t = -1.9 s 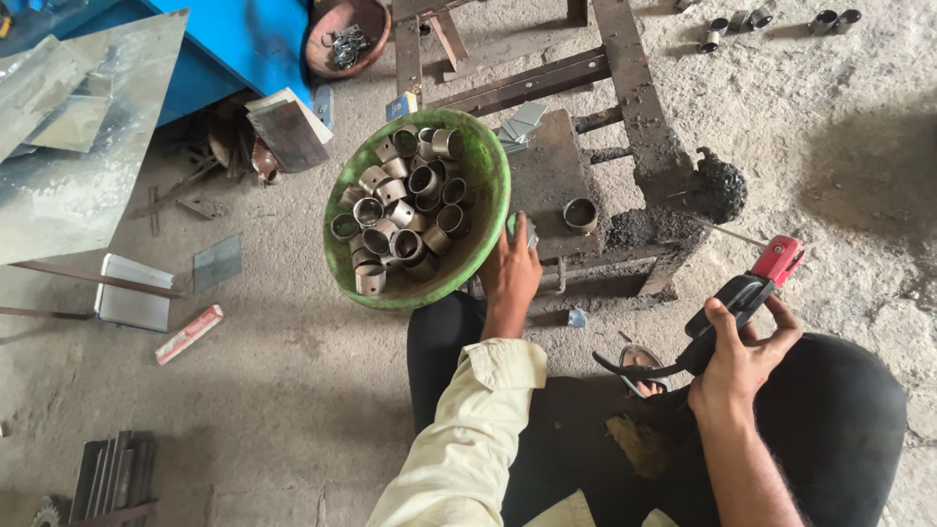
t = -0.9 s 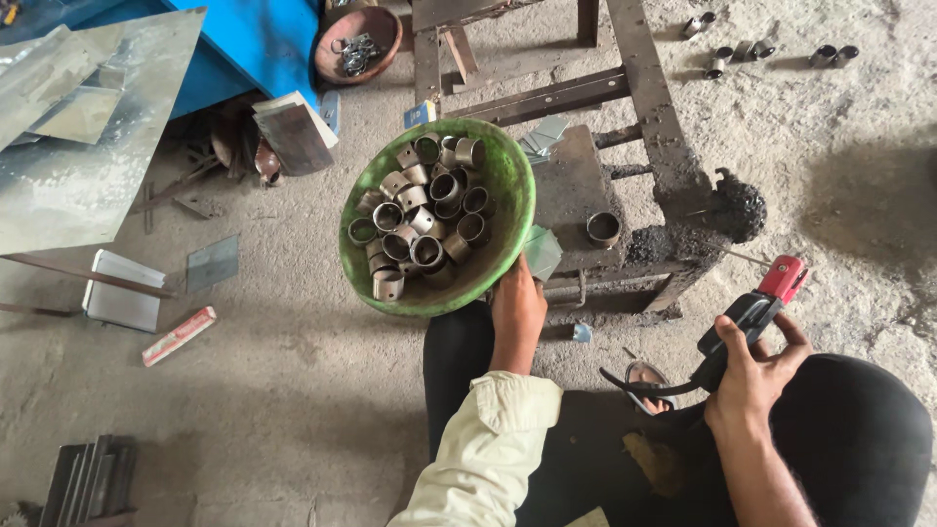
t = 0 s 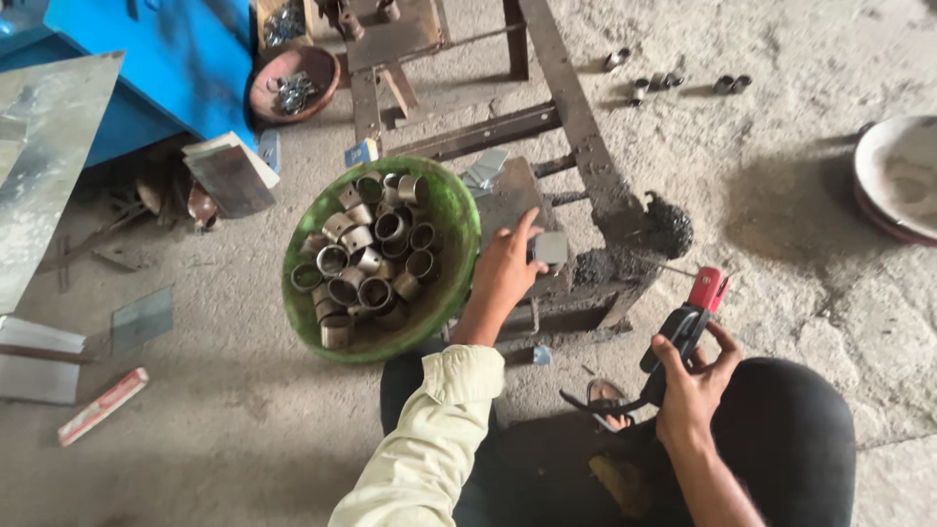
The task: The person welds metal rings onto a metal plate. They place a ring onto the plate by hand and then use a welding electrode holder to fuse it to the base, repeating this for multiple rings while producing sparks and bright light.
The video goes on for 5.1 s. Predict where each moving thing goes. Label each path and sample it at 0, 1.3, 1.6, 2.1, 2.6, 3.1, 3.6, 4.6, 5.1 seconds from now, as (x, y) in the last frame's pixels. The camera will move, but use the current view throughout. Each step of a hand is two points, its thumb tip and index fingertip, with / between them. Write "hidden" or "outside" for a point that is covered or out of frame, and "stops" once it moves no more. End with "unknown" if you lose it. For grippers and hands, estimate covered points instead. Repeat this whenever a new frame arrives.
red and black electrode holder: (687, 325) (691, 286) (693, 288) (651, 299) (620, 303) (619, 305) (619, 305) (635, 305) (583, 356)
left hand: (546, 267)/(533, 208) (543, 273)/(532, 241) (543, 274)/(534, 253) (542, 270)/(539, 254) (536, 276)/(536, 263) (537, 272)/(538, 261) (537, 273)/(535, 264) (537, 266)/(536, 264) (466, 245)/(462, 233)
right hand: (659, 340)/(707, 323) (651, 299)/(714, 282) (653, 299)/(715, 286) (617, 323)/(676, 294) (591, 334)/(636, 292) (591, 335)/(636, 292) (592, 336)/(636, 293) (607, 326)/(658, 293) (586, 382)/(595, 348)

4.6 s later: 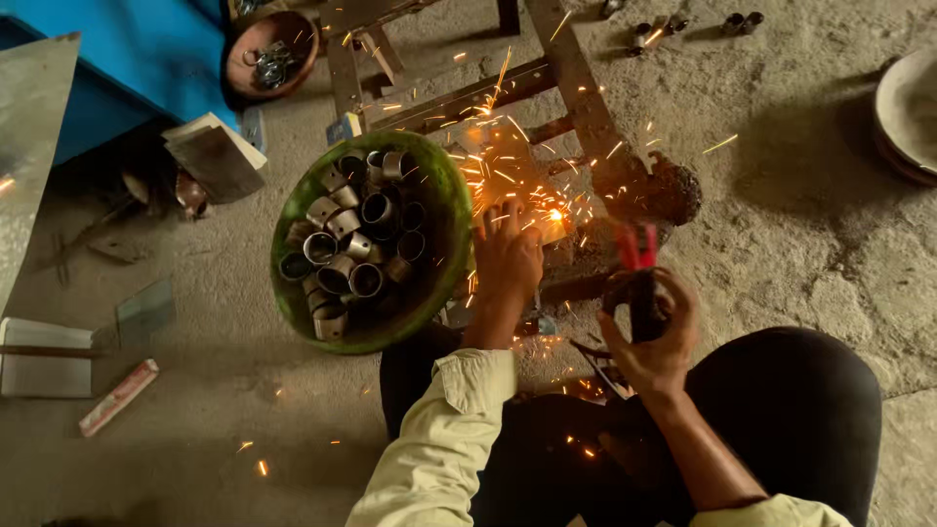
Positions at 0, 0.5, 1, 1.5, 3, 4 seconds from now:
red and black electrode holder: (640, 285) (585, 340) (571, 334) (563, 325) (557, 327) hidden
left hand: (534, 245)/(533, 242) (456, 229)/(450, 217) (431, 234)/(421, 220) (426, 233)/(412, 219) (427, 233)/(416, 222) (424, 226)/(406, 218)
right hand: (610, 308)/(664, 273) (589, 366)/(597, 333) (576, 363)/(576, 330) (571, 356)/(561, 328) (570, 354)/(562, 326) (572, 351)/(557, 331)

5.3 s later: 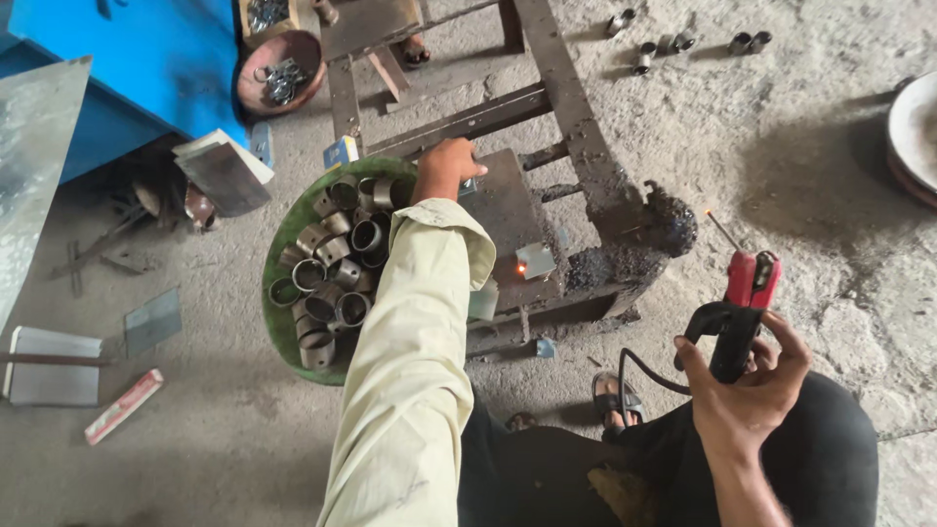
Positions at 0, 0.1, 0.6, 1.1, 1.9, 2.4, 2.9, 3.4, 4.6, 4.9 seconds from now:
red and black electrode holder: (741, 319) (740, 317) (742, 316) (740, 326) (732, 313) (733, 317) (724, 322) (722, 324) (737, 334) (735, 337)
small square metal plate: (536, 261) (536, 261) (536, 261) (536, 261) (536, 261) (536, 261) (536, 261) (536, 261) (582, 102) (530, 81)
short steel ring: hidden hidden hidden hidden hidden hidden (361, 268) (367, 266) (573, 207) (560, 242)
left hand: (485, 173)/(473, 157) (484, 178)/(473, 160) (499, 164)/(495, 128) (401, 197)/(396, 161) (481, 195)/(486, 164) (496, 175)/(488, 135) (360, 282)/(353, 257) (374, 301)/(375, 272) (551, 218)/(557, 210) (538, 252)/(547, 245)
right hand: (682, 344)/(766, 317) (683, 343)/(765, 316) (686, 340)/(763, 322) (689, 346)/(767, 330) (684, 335)/(755, 319) (685, 339)/(757, 325) (682, 344)/(750, 329) (680, 348)/(749, 331) (700, 347)/(766, 331) (697, 349)/(759, 334)

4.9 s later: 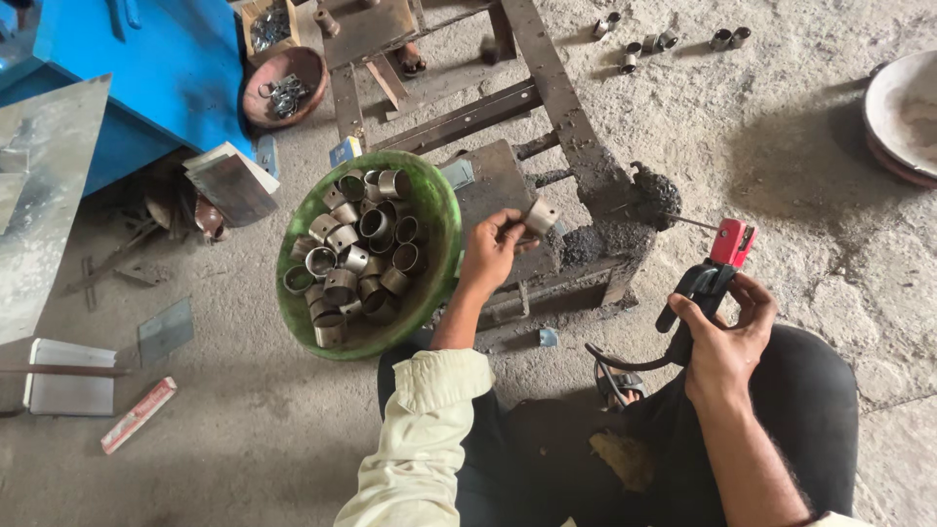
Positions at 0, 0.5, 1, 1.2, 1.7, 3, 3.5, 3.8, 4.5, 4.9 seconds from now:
red and black electrode holder: (713, 283) (704, 281) (694, 280) (687, 282) (669, 284) (624, 268) (613, 271) (611, 274) (589, 285) (583, 285)
short steel ring: (540, 218) (533, 239) (533, 239) (533, 239) hidden hidden hidden hidden hidden hidden
small square metal plate: hidden hidden (475, 267) (507, 265) (529, 240) (506, 233) stops
left hand: (521, 231)/(529, 224) (500, 264)/(481, 237) (486, 293)/(459, 264) (508, 282)/(484, 254) (539, 256)/(508, 228) (513, 247)/(495, 221) (513, 253)/(488, 215) (512, 250)/(490, 224) (512, 250)/(498, 231) (510, 257)/(509, 249)
right hand: (678, 299)/(735, 277) (673, 300)/(729, 276) (664, 298)/(718, 275) (659, 300)/(713, 276) (641, 308)/(692, 277) (602, 293)/(648, 257) (589, 300)/(636, 260) (585, 302)/(633, 262) (568, 315)/(606, 268) (562, 315)/(599, 268)

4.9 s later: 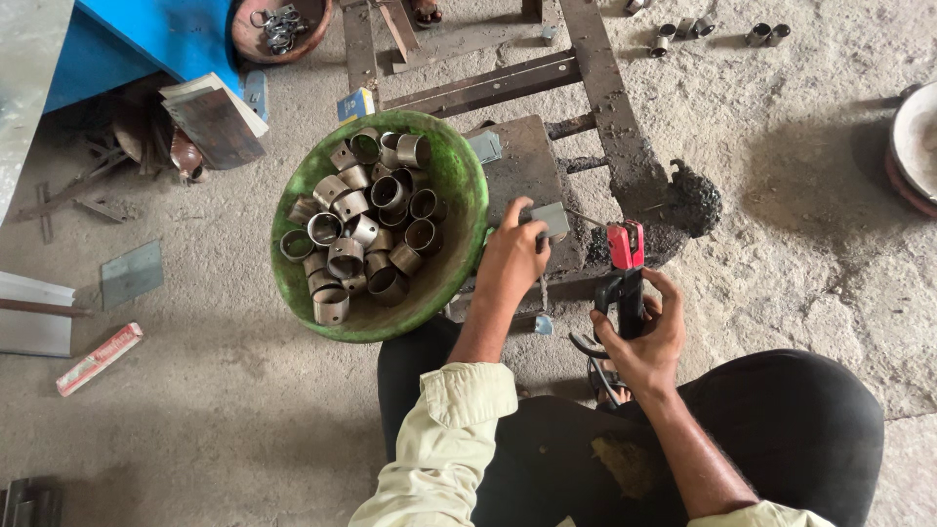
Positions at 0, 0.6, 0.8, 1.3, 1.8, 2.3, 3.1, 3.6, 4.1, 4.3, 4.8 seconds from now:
red and black electrode holder: (625, 285) (626, 285) (625, 285) (624, 285) (625, 284) (624, 287) (621, 283) (631, 292) (546, 316) stops
left hand: (543, 242)/(542, 233) (538, 256)/(539, 233) (540, 256)/(540, 233) (541, 254)/(543, 228) (540, 254)/(542, 229) (541, 258)/(539, 232) (536, 251)/(533, 242) (525, 235)/(530, 211) (368, 241)/(350, 228) (370, 240)/(349, 226) (374, 238)/(357, 225)
right hand: (598, 315)/(646, 271) (600, 313)/(648, 270) (597, 314)/(646, 270) (597, 313)/(644, 270) (597, 314)/(643, 269) (595, 315)/(643, 270) (595, 311)/(644, 266) (598, 318)/(651, 277) (551, 341)/(545, 310) stops

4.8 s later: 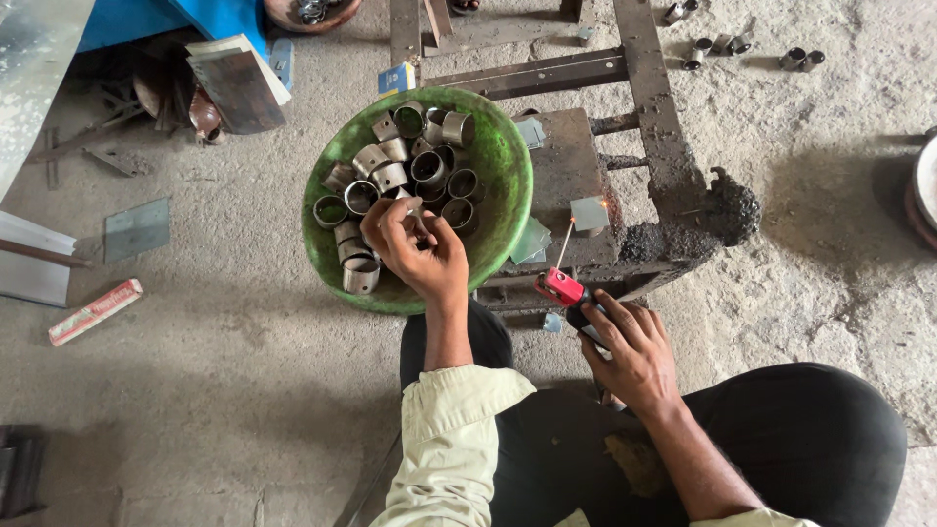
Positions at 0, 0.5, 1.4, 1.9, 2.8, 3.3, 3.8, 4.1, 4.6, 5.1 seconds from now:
red and black electrode holder: (584, 307) (584, 308) (706, 288) (775, 272) (781, 277) (786, 275) (787, 275) (802, 277) stops
short steel ring: hidden hidden hidden hidden (455, 183) (485, 199) (549, 189) (586, 184) (644, 175) (620, 221)
left hand: (425, 216)/(413, 199) (427, 217)/(416, 198) (397, 213)/(390, 199) (478, 207)/(473, 185) (460, 195)/(454, 187) (480, 214)/(483, 201) (632, 179)/(634, 179) (588, 204)/(587, 205) (621, 195)/(628, 190) (610, 241)/(620, 225)
right hand: (584, 337)/(587, 301) (590, 333)/(590, 307) (660, 311)/(723, 294) (723, 295)/(794, 282) (736, 292)/(806, 279) (740, 290)/(811, 279) (753, 288)/(813, 276) (769, 287)/(827, 279) (779, 289)/(835, 283) (781, 288)/(831, 281)

